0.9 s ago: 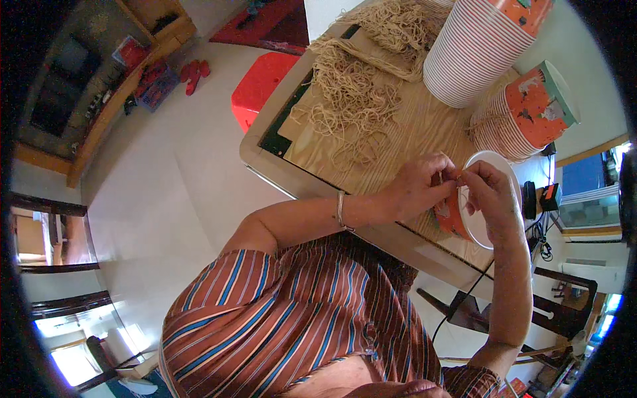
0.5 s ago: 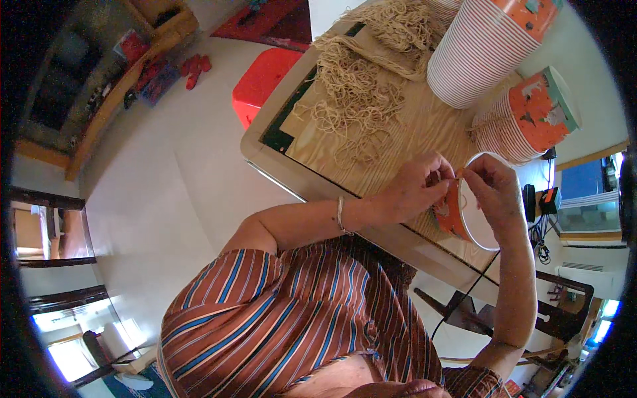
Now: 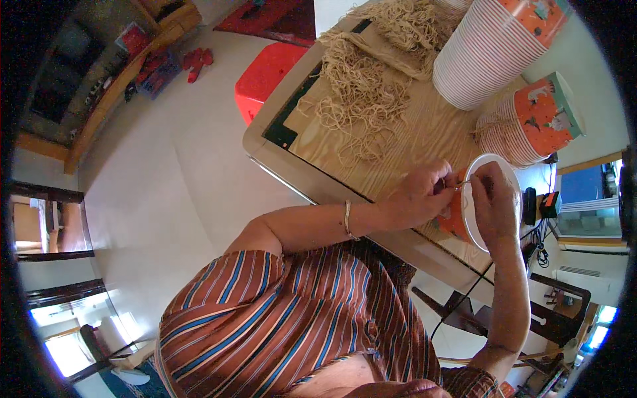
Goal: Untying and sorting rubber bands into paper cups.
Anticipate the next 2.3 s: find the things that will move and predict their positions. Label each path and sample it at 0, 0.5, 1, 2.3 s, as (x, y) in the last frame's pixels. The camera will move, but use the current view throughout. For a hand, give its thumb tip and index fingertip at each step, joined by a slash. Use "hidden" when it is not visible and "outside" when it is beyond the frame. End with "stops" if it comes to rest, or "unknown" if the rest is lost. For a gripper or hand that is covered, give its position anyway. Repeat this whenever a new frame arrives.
tan rubber band: (463, 183) (465, 184) (460, 178) (484, 198)
left hand: (454, 193)/(449, 186) (450, 196)/(451, 186) (460, 192)/(462, 181) (461, 185)/(482, 184)
right hand: (475, 178)/(479, 178) (475, 181)/(476, 182) (466, 178)/(471, 185) (498, 197)/(499, 195)

